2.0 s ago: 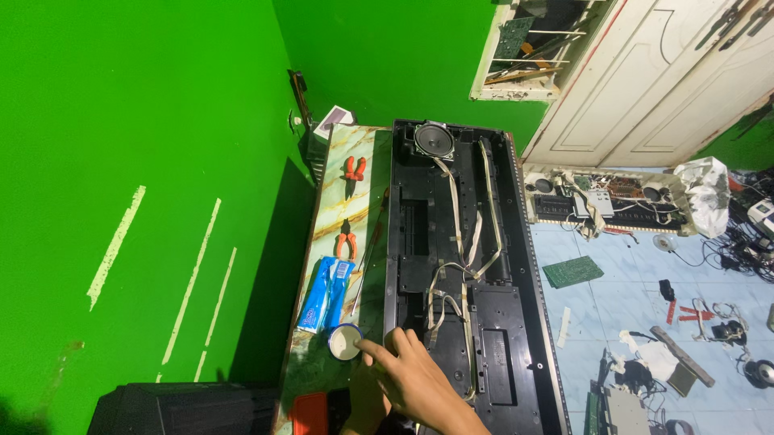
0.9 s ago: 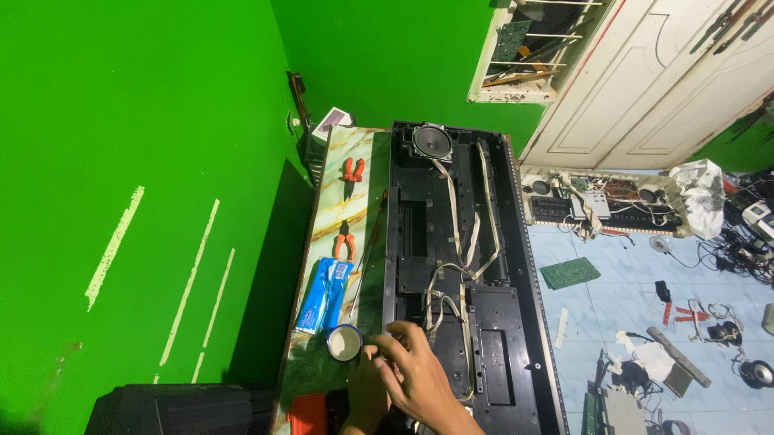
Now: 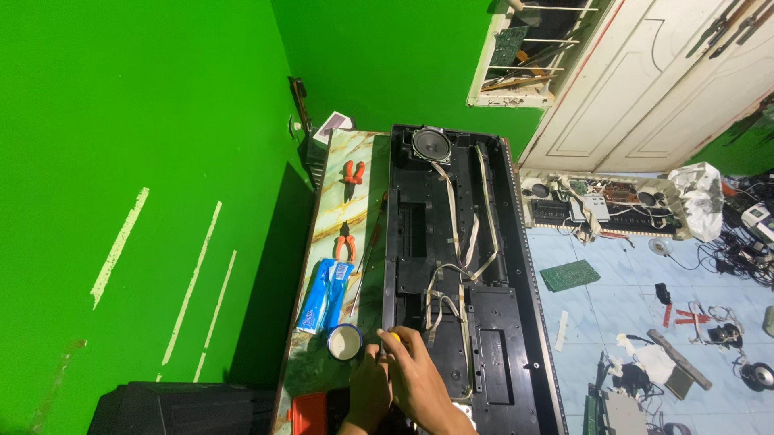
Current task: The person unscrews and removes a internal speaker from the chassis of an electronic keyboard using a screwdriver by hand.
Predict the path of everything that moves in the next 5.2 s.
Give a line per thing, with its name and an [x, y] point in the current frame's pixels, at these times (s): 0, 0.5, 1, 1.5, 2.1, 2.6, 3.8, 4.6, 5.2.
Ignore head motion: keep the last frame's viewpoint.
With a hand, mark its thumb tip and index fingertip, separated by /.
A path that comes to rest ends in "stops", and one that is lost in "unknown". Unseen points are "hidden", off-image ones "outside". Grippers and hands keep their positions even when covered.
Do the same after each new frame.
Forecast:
red screwdriver with yellow cap: [392, 341] [390, 343] [400, 354] [437, 385] [457, 432] outside outside outside outside
left hand: [392, 364]/[389, 365] [393, 364]/[384, 344] [390, 363]/[384, 348] [397, 388]/[395, 380] outside outside outside outside outside/[321, 424]
right hand: [384, 367]/[381, 332] [389, 374]/[379, 336] [401, 381]/[392, 351] [446, 399]/[466, 385] outside/[493, 431] outside outside outside outside/[330, 434]

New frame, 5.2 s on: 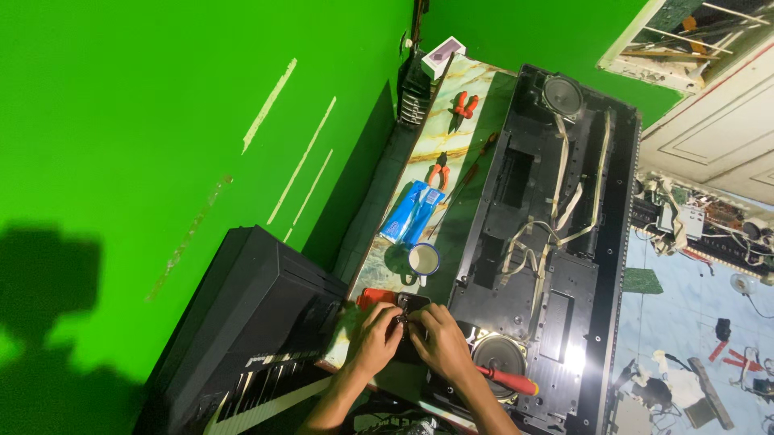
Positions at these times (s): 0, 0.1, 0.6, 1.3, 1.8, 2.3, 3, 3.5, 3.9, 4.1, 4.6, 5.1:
red screwdriver with yellow cap: [505, 379] [505, 379] [484, 352] [490, 369] [499, 367] [545, 328] [516, 289] [517, 288] [509, 294] [508, 293] [507, 292] [500, 280]
left hand: [401, 323]/[399, 309] [408, 322]/[406, 309] [479, 352]/[480, 339] [489, 375]/[486, 363] [478, 365]/[475, 356] [498, 330]/[500, 318] [471, 288]/[469, 276] [468, 287]/[465, 274] stops
right hand: [411, 332]/[411, 318] [418, 329]/[419, 316] [489, 354]/[494, 342] [501, 387]/[505, 363] [523, 377]/[525, 359] [531, 332]/[533, 310] [509, 298]/[516, 279] [543, 294]/[509, 288] [532, 297]/[502, 296] [530, 295]/[502, 296] [526, 293]/[501, 293] [507, 274]/[488, 278]

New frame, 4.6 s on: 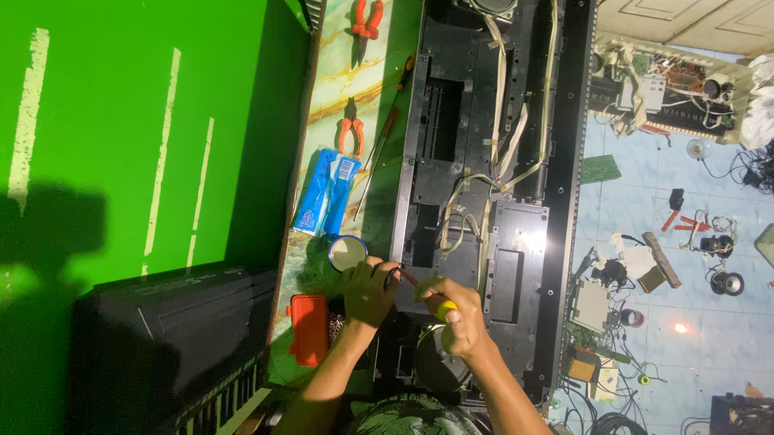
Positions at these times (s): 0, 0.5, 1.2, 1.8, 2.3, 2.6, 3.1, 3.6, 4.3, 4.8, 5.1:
red screwdriver with yellow cap: [434, 301] [421, 298] [404, 285] [408, 284] [399, 284] [402, 290] [397, 288] [405, 293] [395, 290] [396, 295] [394, 287]
right hand: [453, 309]/[430, 296] [424, 297]/[410, 287] [403, 292]/[417, 284] [404, 291]/[417, 273] [387, 293]/[404, 285] [393, 295]/[410, 275] [389, 289]/[405, 280] [398, 286]/[423, 287] [388, 283]/[413, 285] [385, 302]/[405, 281] [386, 287]/[411, 273]

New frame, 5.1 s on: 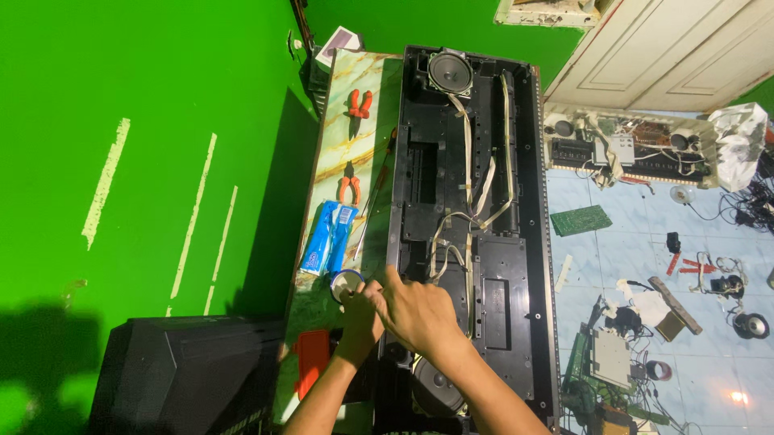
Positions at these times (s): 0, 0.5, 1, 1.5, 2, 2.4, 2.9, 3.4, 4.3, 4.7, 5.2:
right hand: [375, 295]/[397, 284] [380, 303]/[394, 286] [371, 295]/[388, 291] [383, 290]/[395, 273] [385, 301]/[393, 280] [375, 299]/[395, 286] [380, 305]/[397, 282] [372, 297]/[386, 296] [376, 307]/[391, 288] [379, 315]/[392, 286] [384, 297]/[401, 282]

